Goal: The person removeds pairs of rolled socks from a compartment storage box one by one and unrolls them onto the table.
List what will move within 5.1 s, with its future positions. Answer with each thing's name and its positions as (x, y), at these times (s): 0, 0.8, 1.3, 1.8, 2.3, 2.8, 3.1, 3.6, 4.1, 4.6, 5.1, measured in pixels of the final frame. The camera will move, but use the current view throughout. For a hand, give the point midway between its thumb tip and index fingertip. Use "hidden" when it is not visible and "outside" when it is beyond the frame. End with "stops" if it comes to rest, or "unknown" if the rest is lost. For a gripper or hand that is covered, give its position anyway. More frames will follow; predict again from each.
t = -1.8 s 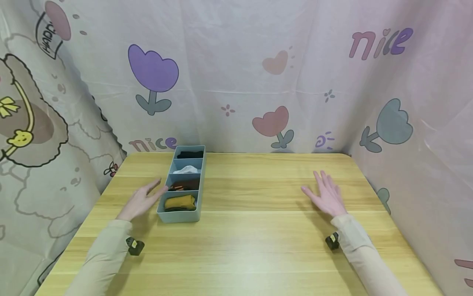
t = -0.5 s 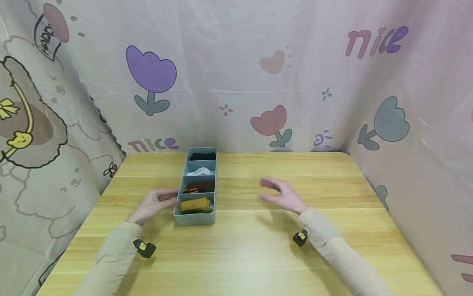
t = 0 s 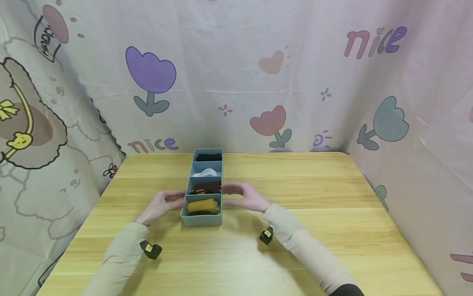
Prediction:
blue compartment storage box: (205, 186) (213, 184) (213, 185) (213, 185) (213, 185) (212, 184) (209, 187) (203, 188) (193, 189) (190, 189) (189, 189)
yellow sock with striped cuff: (202, 206) (207, 208) (208, 209) (208, 209) (208, 209) (212, 200) (227, 193) (248, 196) stops
left hand: (179, 199) (189, 200) (190, 200) (190, 200) (189, 200) (189, 199) (183, 200) (173, 200) (164, 201) (163, 195) (238, 199)
right hand: (217, 197) (196, 209) (200, 211) (201, 213) (202, 213) (203, 201) (220, 189) (242, 192) (244, 196) stops

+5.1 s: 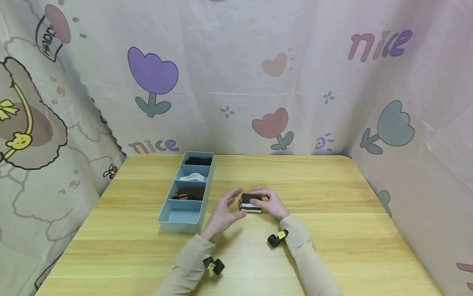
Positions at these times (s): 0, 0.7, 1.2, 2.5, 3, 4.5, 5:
left hand: (239, 202) (239, 204) (239, 203) (241, 210) (238, 213) stops
right hand: (245, 200) (249, 195) (252, 198) (248, 199) (247, 197) (248, 184) (246, 187)

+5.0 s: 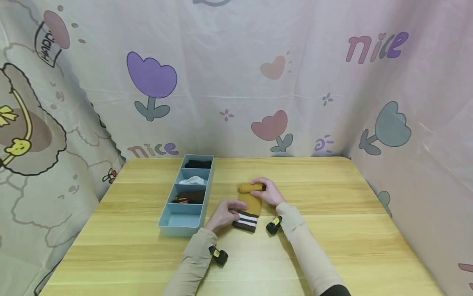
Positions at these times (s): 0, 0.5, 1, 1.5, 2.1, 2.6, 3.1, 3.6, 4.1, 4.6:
yellow sock with striped cuff: (250, 205) (250, 202) (250, 201) (250, 200) (251, 199) (250, 197) (250, 196) stops
right hand: (246, 190) (246, 184) (247, 179) (246, 176) (243, 176) (246, 171) stops

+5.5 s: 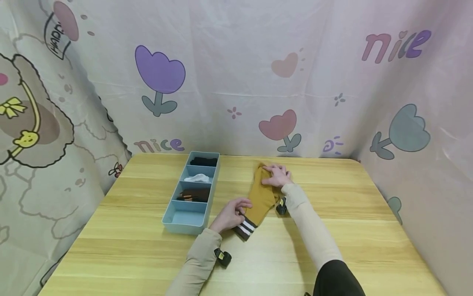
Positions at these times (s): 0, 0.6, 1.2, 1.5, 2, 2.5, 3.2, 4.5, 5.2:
left hand: (243, 214) (246, 215) (236, 209) (232, 206) (235, 201) (237, 199) (236, 194) (239, 188) (234, 181)
right hand: (258, 175) (265, 179) (271, 186) (274, 190) (278, 194) (280, 198) (280, 194) (281, 198) (276, 205)

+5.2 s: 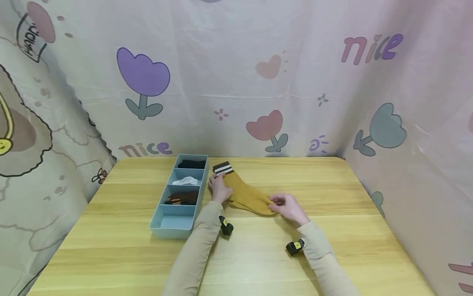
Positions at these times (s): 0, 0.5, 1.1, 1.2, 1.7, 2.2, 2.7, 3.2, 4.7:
yellow sock with striped cuff: (243, 194) (239, 194) (237, 194) (237, 194) (236, 193) (252, 183) (258, 187) (257, 186) (254, 183)
left hand: (223, 183) (219, 180) (217, 179) (217, 179) (219, 175) (232, 170) (239, 177) (244, 184) (239, 180)
right hand: (265, 205) (257, 208) (249, 209) (249, 209) (252, 207) (272, 196) (280, 200) (272, 198) (262, 203)

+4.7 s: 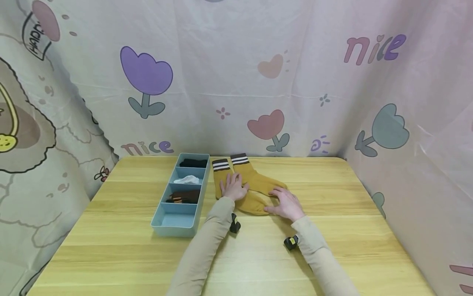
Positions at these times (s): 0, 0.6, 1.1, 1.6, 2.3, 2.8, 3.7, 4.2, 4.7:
left hand: (240, 179) (239, 177) (241, 172) (237, 173) (179, 182) (157, 191) (158, 201) stops
right hand: (263, 202) (264, 200) (265, 193) (265, 190) (254, 192) (242, 194) (213, 192) (192, 191) (173, 190)

